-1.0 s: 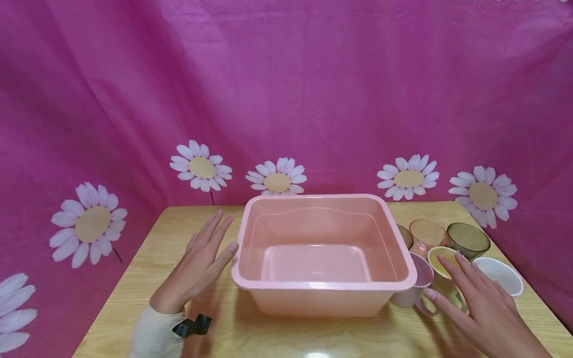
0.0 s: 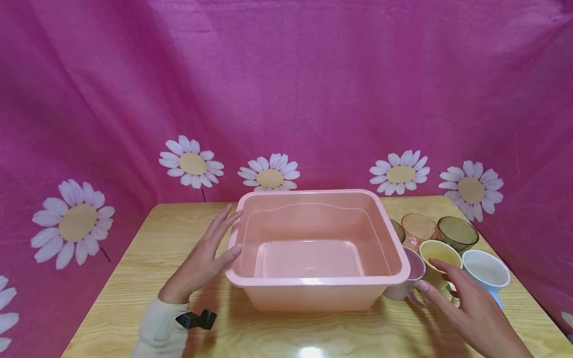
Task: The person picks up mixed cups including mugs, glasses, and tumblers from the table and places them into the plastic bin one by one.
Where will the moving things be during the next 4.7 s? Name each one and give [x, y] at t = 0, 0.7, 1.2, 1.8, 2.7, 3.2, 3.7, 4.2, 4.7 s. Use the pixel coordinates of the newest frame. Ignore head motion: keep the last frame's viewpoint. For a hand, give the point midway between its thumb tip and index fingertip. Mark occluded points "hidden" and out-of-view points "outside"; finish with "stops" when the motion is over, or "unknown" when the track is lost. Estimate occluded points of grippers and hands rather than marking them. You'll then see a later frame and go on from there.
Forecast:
right hand: [421, 268] [415, 277] [414, 279] [414, 282] [407, 281] [408, 283] [412, 286] [412, 285] [417, 289]

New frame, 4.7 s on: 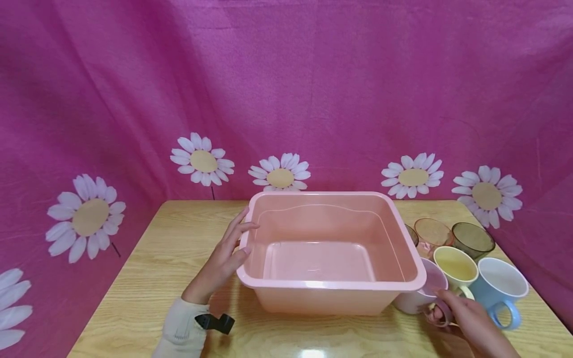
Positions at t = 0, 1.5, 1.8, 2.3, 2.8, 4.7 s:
pink mug: [425, 285] [440, 280] [445, 278] [453, 272] [458, 267] [453, 225]
right hand: [431, 296] [455, 296] [461, 294] [469, 288] [475, 282] [477, 242]

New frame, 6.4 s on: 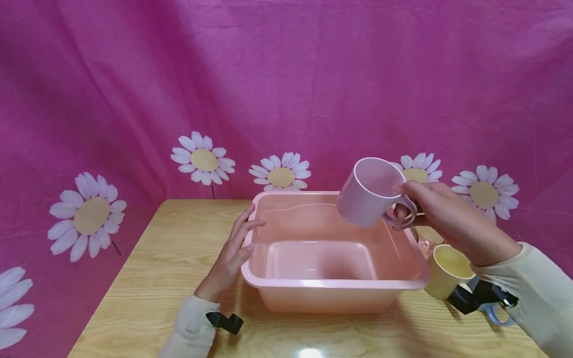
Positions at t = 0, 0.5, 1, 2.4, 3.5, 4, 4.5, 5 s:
pink mug: [372, 192] [350, 195] [333, 195] [294, 207] [283, 221] [285, 223] [284, 232] [286, 237]
right hand: [396, 199] [372, 203] [354, 201] [312, 207] [300, 216] [299, 215] [298, 224] [299, 229]

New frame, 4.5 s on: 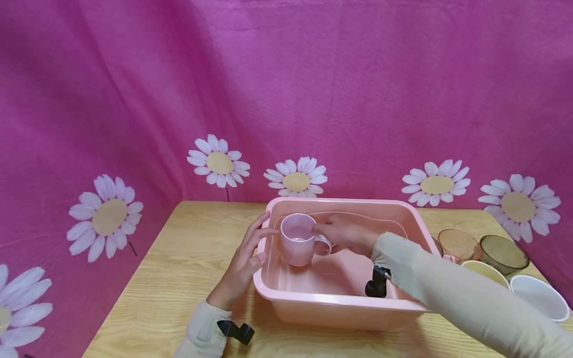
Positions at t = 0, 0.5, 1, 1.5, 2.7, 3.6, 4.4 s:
pink mug: [298, 239] [300, 244] [303, 250] [302, 249] [295, 250] stops
right hand: [313, 231] [314, 237] [317, 242] [319, 243] [316, 244] stops

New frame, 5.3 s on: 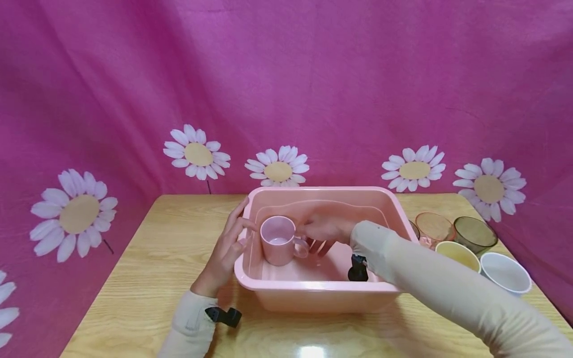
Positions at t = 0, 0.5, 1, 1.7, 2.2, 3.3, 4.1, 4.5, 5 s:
right hand: [301, 236] [304, 234] [304, 226] [304, 219] [306, 210] [337, 207] [359, 211] [382, 212] [408, 220]

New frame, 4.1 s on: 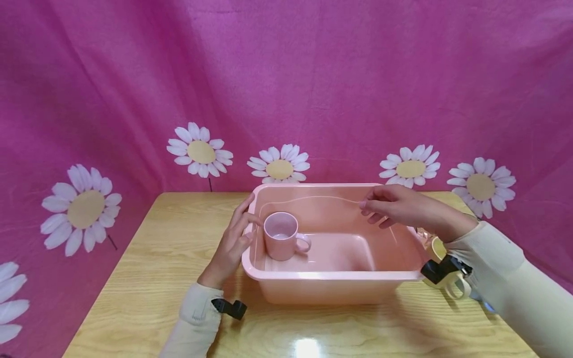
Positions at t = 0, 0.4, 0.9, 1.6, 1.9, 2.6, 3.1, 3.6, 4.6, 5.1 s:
right hand: [361, 206] [383, 207] [408, 214] [434, 226] [446, 235] [464, 254] [463, 266] [458, 270] [448, 269] [448, 268]

